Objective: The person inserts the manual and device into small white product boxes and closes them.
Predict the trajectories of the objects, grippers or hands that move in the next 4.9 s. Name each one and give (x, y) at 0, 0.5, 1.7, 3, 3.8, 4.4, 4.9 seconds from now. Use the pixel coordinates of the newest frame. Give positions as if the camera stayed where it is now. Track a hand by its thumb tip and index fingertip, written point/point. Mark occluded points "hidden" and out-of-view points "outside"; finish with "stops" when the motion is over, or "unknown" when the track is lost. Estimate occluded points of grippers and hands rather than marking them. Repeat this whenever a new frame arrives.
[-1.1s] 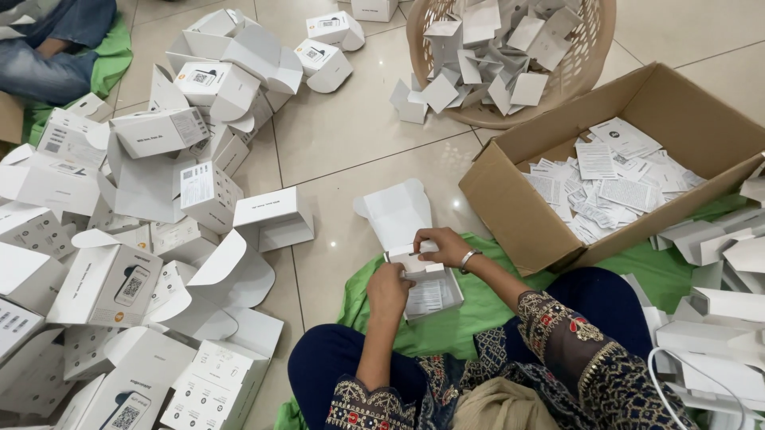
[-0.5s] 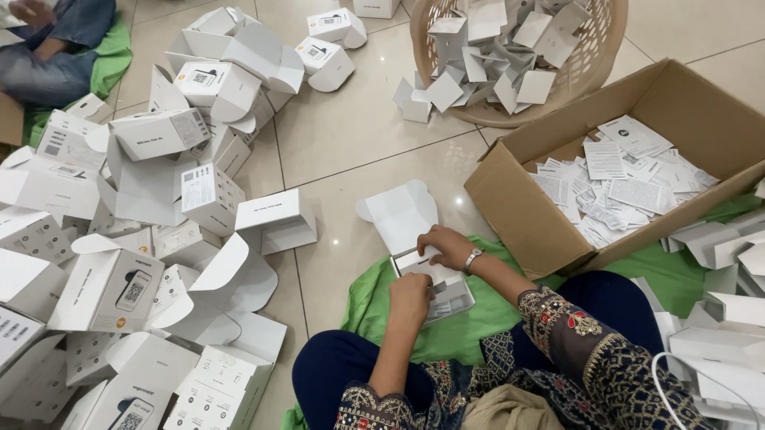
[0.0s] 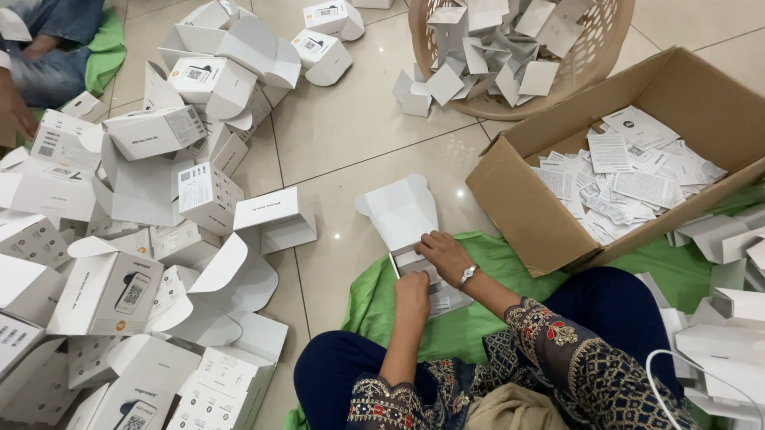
white cardboard insert with hole: (507, 84) (507, 84) (510, 90) (419, 237) (434, 279) (439, 279) (440, 283)
left hand: (419, 287)/(423, 284) (417, 285)/(420, 283) (506, 107)/(507, 103) (410, 267)/(394, 243) (397, 240)/(414, 250) (407, 256)/(410, 251) (411, 261)/(415, 255)
right hand: (433, 254)/(420, 252) (435, 255)/(420, 251) (498, 167)/(497, 147) (436, 225)/(436, 223) (442, 250)/(441, 255) stops

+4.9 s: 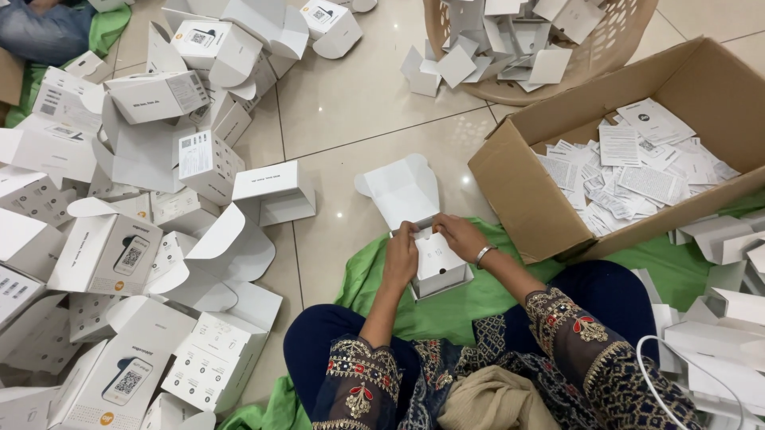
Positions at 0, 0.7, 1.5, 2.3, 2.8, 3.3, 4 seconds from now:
white product box with hinged lid: (439, 268) (427, 258) (428, 255) (433, 257) (442, 257) (431, 261) (445, 238)
white cardboard insert with hole: (436, 256) (427, 250) (425, 255) (436, 276) hidden hidden hidden
left hand: (409, 234)/(414, 229) (374, 221)/(383, 220) (356, 220)/(388, 203) (389, 227)/(395, 227) (403, 237)/(395, 226) (418, 253)/(397, 251) (390, 227)/(402, 222)
right hand: (437, 228)/(437, 229) (433, 271)/(434, 223) (436, 272)/(426, 237) (468, 257)/(464, 249) (489, 225)/(472, 229) (443, 258)/(454, 233) (477, 204)/(464, 201)

